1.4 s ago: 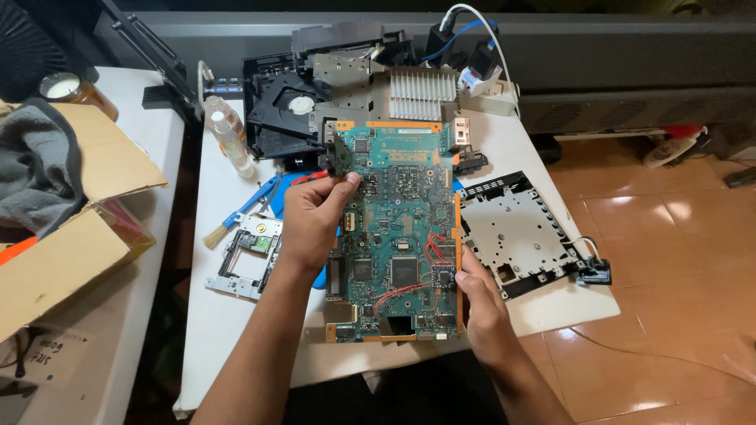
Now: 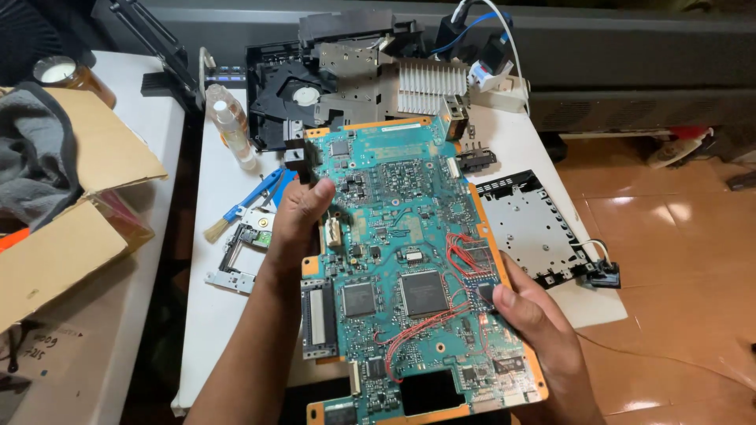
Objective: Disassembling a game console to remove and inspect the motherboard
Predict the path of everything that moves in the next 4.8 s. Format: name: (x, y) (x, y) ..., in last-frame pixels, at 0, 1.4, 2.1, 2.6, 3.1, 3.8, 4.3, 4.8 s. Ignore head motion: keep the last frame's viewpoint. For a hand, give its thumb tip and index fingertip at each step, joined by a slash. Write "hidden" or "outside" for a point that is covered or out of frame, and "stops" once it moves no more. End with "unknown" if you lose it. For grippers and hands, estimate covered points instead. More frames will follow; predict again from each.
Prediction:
green console motherboard: (405, 260) (395, 228) (385, 231) (351, 220) (366, 222) (439, 202) (471, 201) (441, 231)
left hand: (332, 186)/(304, 217) (335, 165)/(326, 215) (336, 164)/(322, 216) (301, 155)/(324, 156) (320, 168)/(307, 188) (395, 207)/(392, 171) (428, 240)/(401, 248) (377, 223)/(385, 218)
right hand: (500, 289)/(454, 241) (490, 293)/(457, 260) (461, 316)/(435, 258) (366, 337)/(376, 283) (407, 333)/(418, 273) (555, 238)/(529, 216) (582, 230)/(562, 205) (538, 236)/(521, 222)

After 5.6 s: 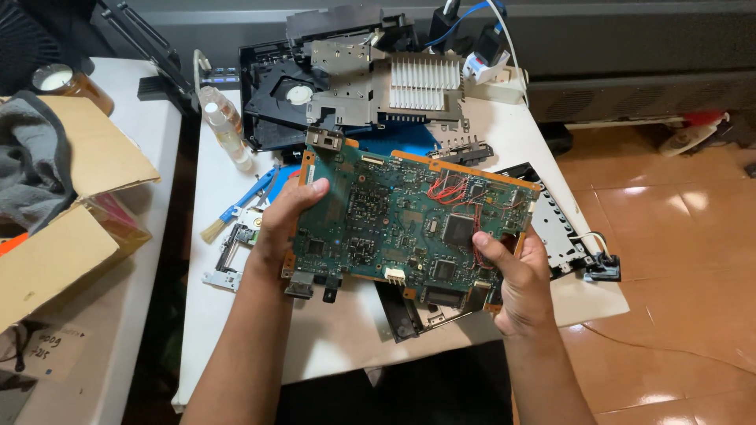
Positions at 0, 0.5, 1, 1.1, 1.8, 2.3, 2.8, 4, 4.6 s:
green console motherboard: (410, 224) (408, 220) (396, 208) (395, 207) (393, 213) (390, 213) (390, 224) (394, 211) (379, 209)
left hand: (324, 189)/(344, 195) (338, 176)/(349, 192) (320, 160)/(340, 168) (312, 175)/(317, 187) (318, 175)/(312, 214) (303, 178)/(302, 210) (305, 181)/(285, 214) (328, 200)/(334, 186) (309, 180)/(318, 190)
right hand: (466, 237)/(482, 210) (463, 235)/(484, 212) (459, 250)/(482, 196) (457, 245)/(482, 199) (459, 235)/(473, 226) (466, 239)/(472, 234) (480, 231)/(494, 213) (474, 231)/(509, 193) (442, 244)/(488, 197)

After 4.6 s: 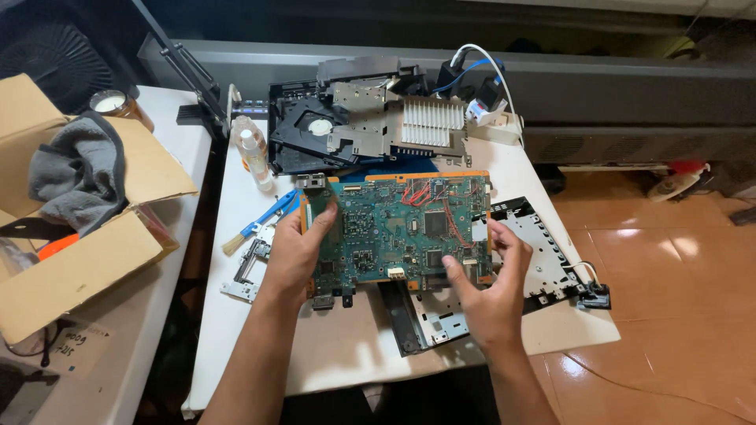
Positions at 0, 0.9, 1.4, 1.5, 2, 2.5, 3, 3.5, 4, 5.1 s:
green console motherboard: (395, 229) (385, 228) (384, 229) (383, 229) (382, 230) (394, 223) (400, 227) (397, 219) (399, 222) (410, 243)
left hand: (334, 200)/(340, 210) (323, 206)/(316, 181) (315, 202)/(308, 175) (315, 203)/(308, 175) (316, 203)/(313, 181) (334, 209)/(338, 206) (335, 199)/(341, 200) (304, 192)/(327, 182) (344, 200)/(351, 213) (374, 240)/(361, 225)
right hand: (450, 262)/(492, 223) (427, 288)/(450, 244) (423, 290)/(432, 261) (424, 290)/(431, 263) (425, 290)/(433, 262) (450, 263)/(461, 246) (458, 273)/(479, 250) (461, 279)/(504, 236) (483, 261)/(502, 228) (461, 260)/(486, 237)

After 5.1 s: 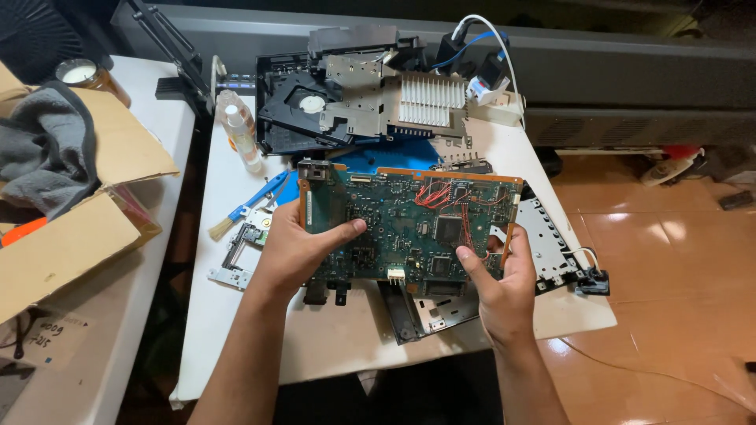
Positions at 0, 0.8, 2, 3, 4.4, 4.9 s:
green console motherboard: (406, 229) (404, 228) (401, 225) (389, 205) (396, 233) (407, 187)
left hand: (369, 227)/(354, 211) (345, 213)/(339, 219) (323, 208)/(332, 205) (301, 195)/(312, 205) (271, 232)/(315, 164) (285, 192)/(301, 170)
right hand: (460, 247)/(486, 222) (461, 243)/(485, 215) (464, 242)/(469, 226) (461, 249)/(493, 216) (477, 241)/(499, 220) (495, 251)/(534, 213)

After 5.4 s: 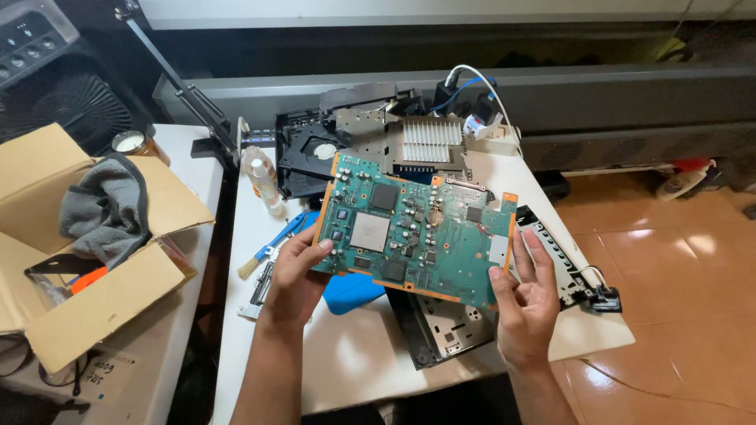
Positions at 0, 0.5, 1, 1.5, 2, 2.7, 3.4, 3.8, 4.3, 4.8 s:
green console motherboard: (413, 234) (413, 262) (405, 258) (405, 257) (406, 258) (410, 264) (401, 258) (394, 260) (397, 265) (407, 266)
left hand: (329, 242)/(349, 225) (359, 251)/(358, 243) (343, 235)/(312, 260) (342, 238)/(321, 262) (345, 238)/(310, 264) (351, 249)/(311, 270) (345, 231)/(315, 262) (340, 233)/(330, 256) (339, 239)/(338, 253) (343, 244)/(343, 252)
right hand: (495, 272)/(524, 236) (494, 271)/(512, 238) (471, 276)/(474, 258) (462, 276)/(464, 263) (466, 276)/(465, 268) (474, 278)/(473, 271) (472, 272)/(462, 266) (459, 272)/(452, 265) (472, 272)/(462, 262) (487, 303)/(511, 266)

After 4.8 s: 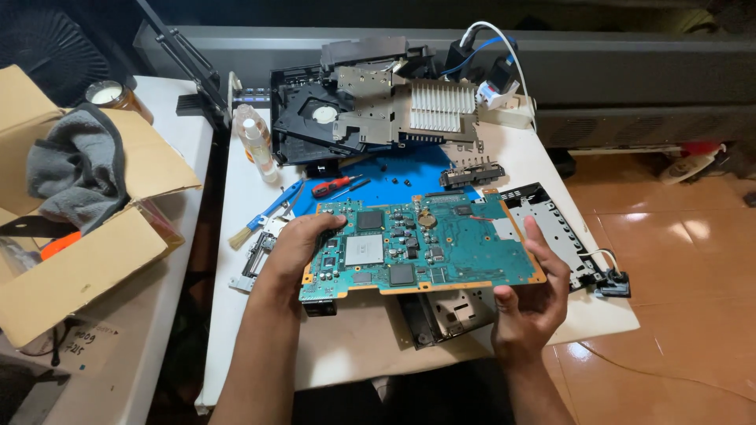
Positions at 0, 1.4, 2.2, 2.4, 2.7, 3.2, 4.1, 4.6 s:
left hand: (344, 217)/(343, 227) (356, 213)/(357, 211) (359, 215)/(366, 214) (359, 214)/(362, 218) (359, 215)/(364, 216) (362, 216)/(364, 222) (346, 206)/(324, 243) (343, 205)/(321, 243)
right hand: (502, 289)/(529, 249) (436, 271)/(437, 266) (418, 290)/(422, 269) (419, 287)/(421, 269) (424, 285)/(425, 268) (416, 283)/(426, 261) (410, 295)/(431, 270) (375, 276)/(380, 236)

